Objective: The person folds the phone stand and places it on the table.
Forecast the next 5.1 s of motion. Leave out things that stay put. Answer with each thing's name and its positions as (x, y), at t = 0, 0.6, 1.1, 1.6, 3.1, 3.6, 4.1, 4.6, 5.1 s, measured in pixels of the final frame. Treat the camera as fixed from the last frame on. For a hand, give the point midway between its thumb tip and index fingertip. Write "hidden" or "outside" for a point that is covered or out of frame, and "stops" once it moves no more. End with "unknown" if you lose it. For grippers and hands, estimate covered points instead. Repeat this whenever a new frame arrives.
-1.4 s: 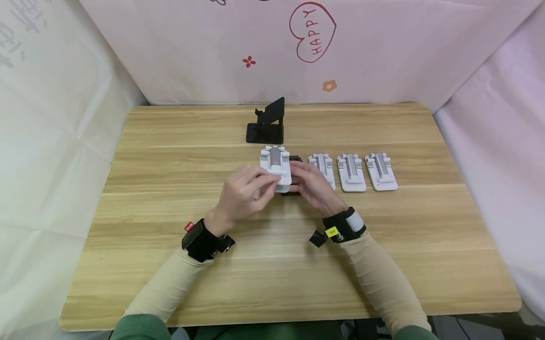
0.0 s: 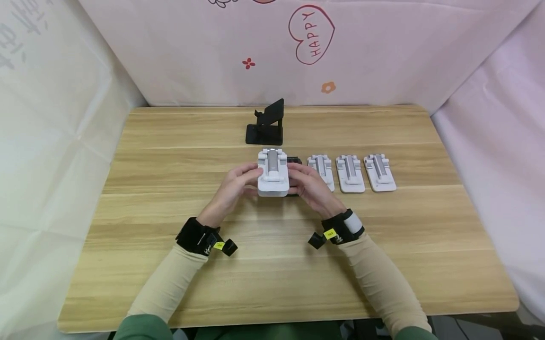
white folding phone stand: (272, 173) (272, 173) (271, 175) (271, 175) (261, 175) stops
left hand: (267, 168) (268, 170) (268, 172) (268, 173) (258, 173) (257, 175) (255, 175) stops
right hand: (290, 167) (287, 168) (286, 168) (285, 172) (298, 164) (299, 165) (298, 166) (296, 163) (304, 136)

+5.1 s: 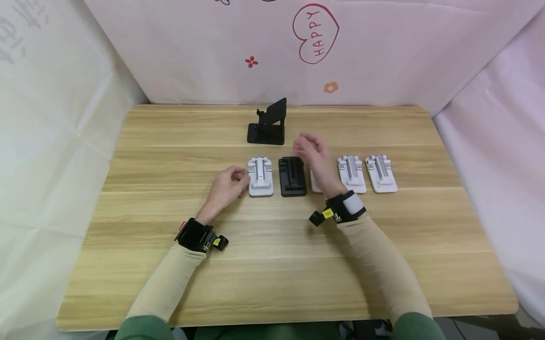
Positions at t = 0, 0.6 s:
right hand: (307, 136) (292, 110)

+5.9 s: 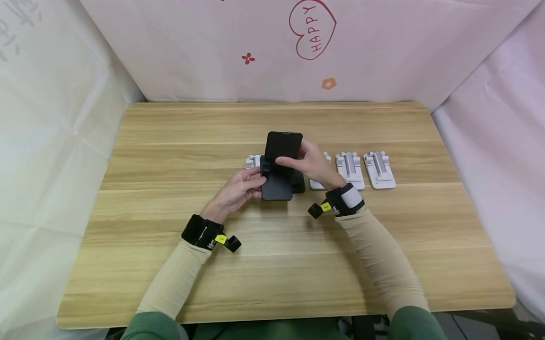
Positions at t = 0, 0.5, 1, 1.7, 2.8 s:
right hand: (282, 150) (282, 150) (283, 150) (284, 148) (295, 146)

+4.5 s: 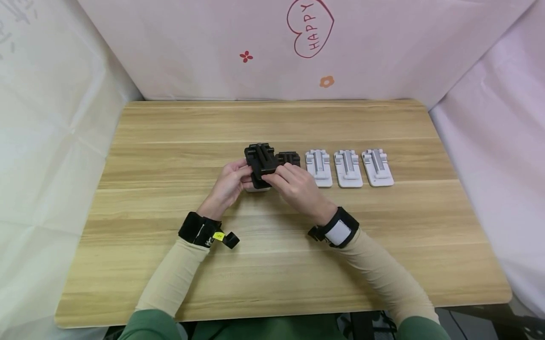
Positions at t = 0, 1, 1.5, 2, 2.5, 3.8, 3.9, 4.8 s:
black folding phone stand: (262, 165) (266, 164) (267, 163) (266, 163) (265, 163) (239, 165) (234, 166) (227, 173)
left hand: (261, 162) (261, 161) (260, 161) (261, 157) (263, 160) (233, 163) (228, 164) (223, 168)
right hand: (272, 179) (285, 151) (282, 156) (281, 156) (281, 158) (285, 156) (286, 157) (289, 159)

